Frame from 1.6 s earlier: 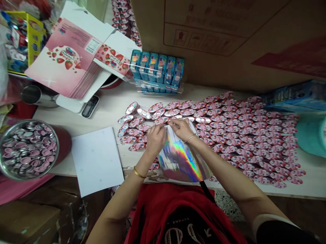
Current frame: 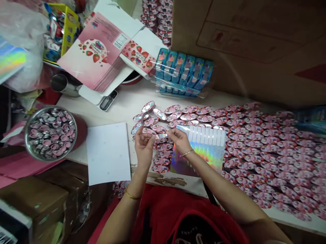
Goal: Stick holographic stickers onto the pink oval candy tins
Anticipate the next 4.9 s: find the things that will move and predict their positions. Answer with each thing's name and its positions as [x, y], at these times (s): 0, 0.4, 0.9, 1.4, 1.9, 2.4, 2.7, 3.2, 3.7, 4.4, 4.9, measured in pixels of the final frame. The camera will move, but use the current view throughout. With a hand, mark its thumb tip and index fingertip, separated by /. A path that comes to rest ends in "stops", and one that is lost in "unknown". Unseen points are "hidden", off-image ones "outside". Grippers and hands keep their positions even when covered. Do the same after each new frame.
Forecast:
holographic sticker sheet: [200, 149] [200, 149] [200, 149] [200, 149] [200, 149] [200, 149] [200, 149] [197, 149] [197, 156] [198, 158] [203, 160]
holographic sticker strip: [161, 136] [147, 128] [149, 121] stops
holographic sticker strip: [142, 121] [127, 116] [134, 110] [137, 112] [155, 130] [159, 129] stops
left hand: [156, 135]/[144, 125] [142, 129]/[131, 122] [144, 124]/[132, 115] [144, 125]/[136, 115] [149, 130]/[147, 131] [152, 127]/[152, 128] [152, 126]/[150, 122] [183, 126]/[183, 122] [183, 130]/[184, 129] [179, 130]/[184, 117] [183, 130]/[183, 117]
right hand: [166, 131]/[169, 136] [156, 121]/[157, 126] [155, 116]/[155, 119] [156, 118]/[153, 114] [161, 129]/[163, 133] [164, 129]/[165, 132] [166, 130]/[165, 124] [193, 124]/[192, 121] [187, 123]/[186, 128] [188, 126]/[187, 130] [188, 123]/[189, 130]

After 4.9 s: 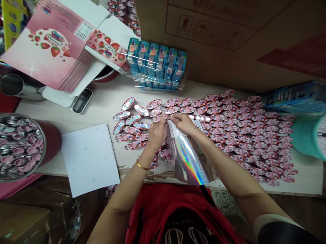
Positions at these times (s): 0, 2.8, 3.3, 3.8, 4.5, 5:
holographic sticker sheet: [188, 150] [190, 135] stops
holographic sticker strip: hidden [154, 130] [139, 139] [135, 131] [133, 131] [131, 130]
holographic sticker strip: [163, 110] hidden [110, 133] [113, 118] [110, 128] [114, 143]
left hand: [166, 125]/[164, 111] [144, 138]/[123, 125] [126, 143]/[112, 135] [124, 132]/[113, 120] [117, 134]/[112, 131] [110, 144]/[107, 146]

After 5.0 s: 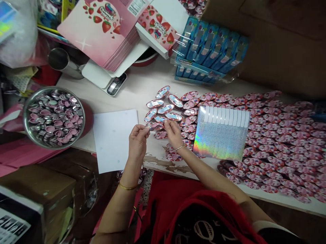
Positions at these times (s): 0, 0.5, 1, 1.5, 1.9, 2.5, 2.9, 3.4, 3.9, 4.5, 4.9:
holographic sticker strip: hidden hidden hidden hidden hidden hidden hidden hidden hidden [203, 116] [200, 102]
left hand: [149, 128]/[145, 129] [147, 126]/[144, 128] [148, 125]/[146, 127] [147, 125]/[141, 122] [203, 107]/[205, 102] [204, 107]/[206, 107] [203, 111]/[204, 111] [202, 107]/[203, 108] [201, 110]/[203, 103] [198, 117]/[197, 117] [193, 102]/[188, 104]
right hand: [165, 123]/[164, 126] [164, 122]/[163, 123] [162, 125]/[162, 128] [162, 126]/[161, 119] [215, 108]/[214, 102] [209, 102]/[205, 106] [207, 102]/[204, 105] [206, 102]/[204, 106] [206, 102]/[203, 106] [211, 103]/[207, 101] [206, 99]/[204, 107]

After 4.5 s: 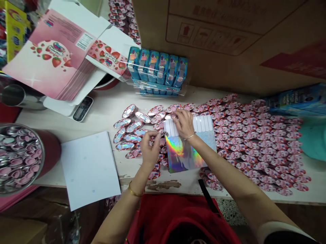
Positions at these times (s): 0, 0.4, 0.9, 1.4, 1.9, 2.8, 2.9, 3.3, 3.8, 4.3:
holographic sticker sheet: [190, 142] [190, 143] [190, 143] [190, 143] [186, 144] [255, 243] outside outside [252, 234] [212, 186]
holographic sticker strip: [163, 134] [158, 121] [155, 110] stops
left hand: [160, 134]/[160, 135] [152, 121]/[150, 123] [150, 112]/[150, 113] [148, 114]/[140, 108] [169, 141]/[163, 135] [257, 242]/[235, 217] outside/[263, 234] outside [247, 223]/[233, 216] [198, 175]/[188, 163]
right hand: [173, 117]/[172, 115] [165, 116]/[166, 123] [159, 105]/[161, 108] [162, 106]/[159, 97] [205, 134]/[210, 128] [287, 222]/[282, 184] outside/[275, 210] outside/[263, 221] outside/[252, 218] [209, 181]/[213, 176]

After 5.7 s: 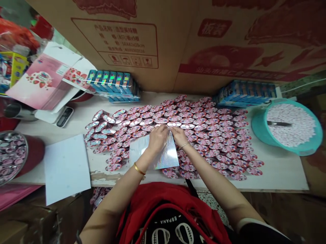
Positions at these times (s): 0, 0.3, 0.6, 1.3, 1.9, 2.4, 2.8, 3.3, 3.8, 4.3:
holographic sticker sheet: [154, 150] [154, 148] [156, 150] [166, 146] [170, 148] [170, 148] [170, 148] [170, 148] [170, 148] [165, 145]
holographic sticker strip: hidden hidden hidden [146, 139] [109, 146] [113, 144] [106, 144] [109, 143] stops
holographic sticker strip: hidden hidden [165, 119] [125, 128] [80, 144] [91, 137] [86, 145] [96, 152] stops
left hand: [167, 131]/[170, 130] [171, 143]/[171, 144] [164, 131]/[166, 122] [142, 139]/[128, 128] [98, 148]/[84, 146] [103, 145]/[93, 138] [90, 148]/[87, 147] [92, 154]/[91, 156] [94, 154]/[89, 153] [161, 135]/[162, 132]
right hand: [169, 126]/[172, 133] [171, 125]/[173, 132] [170, 127]/[172, 133] [173, 127]/[175, 125] [110, 142]/[113, 145] [114, 142]/[115, 143] [107, 141]/[109, 135] [102, 150]/[105, 153] [106, 149]/[105, 144] [167, 129]/[177, 120]

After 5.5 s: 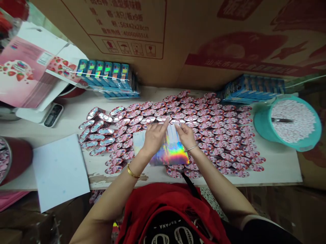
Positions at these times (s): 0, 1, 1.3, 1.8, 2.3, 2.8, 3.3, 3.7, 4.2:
holographic sticker strip: hidden [114, 156] [110, 155] [114, 150] stops
holographic sticker strip: [171, 115] [94, 151] [88, 151] [97, 144] [96, 158] [117, 156] stops
left hand: [162, 129]/[168, 118] [108, 158]/[97, 154] [103, 157]/[92, 153] [109, 153]/[99, 145] [98, 160]/[96, 160] [112, 158]/[111, 160] [112, 153]/[107, 148] [163, 133]/[164, 134] [166, 137]/[168, 135]
right hand: [175, 124]/[179, 131] [121, 148]/[126, 151] [113, 151]/[119, 153] [119, 147]/[122, 148] [113, 151]/[117, 145] [121, 153]/[124, 155] [127, 152]/[123, 143] [173, 128]/[173, 126] [170, 128]/[172, 134]

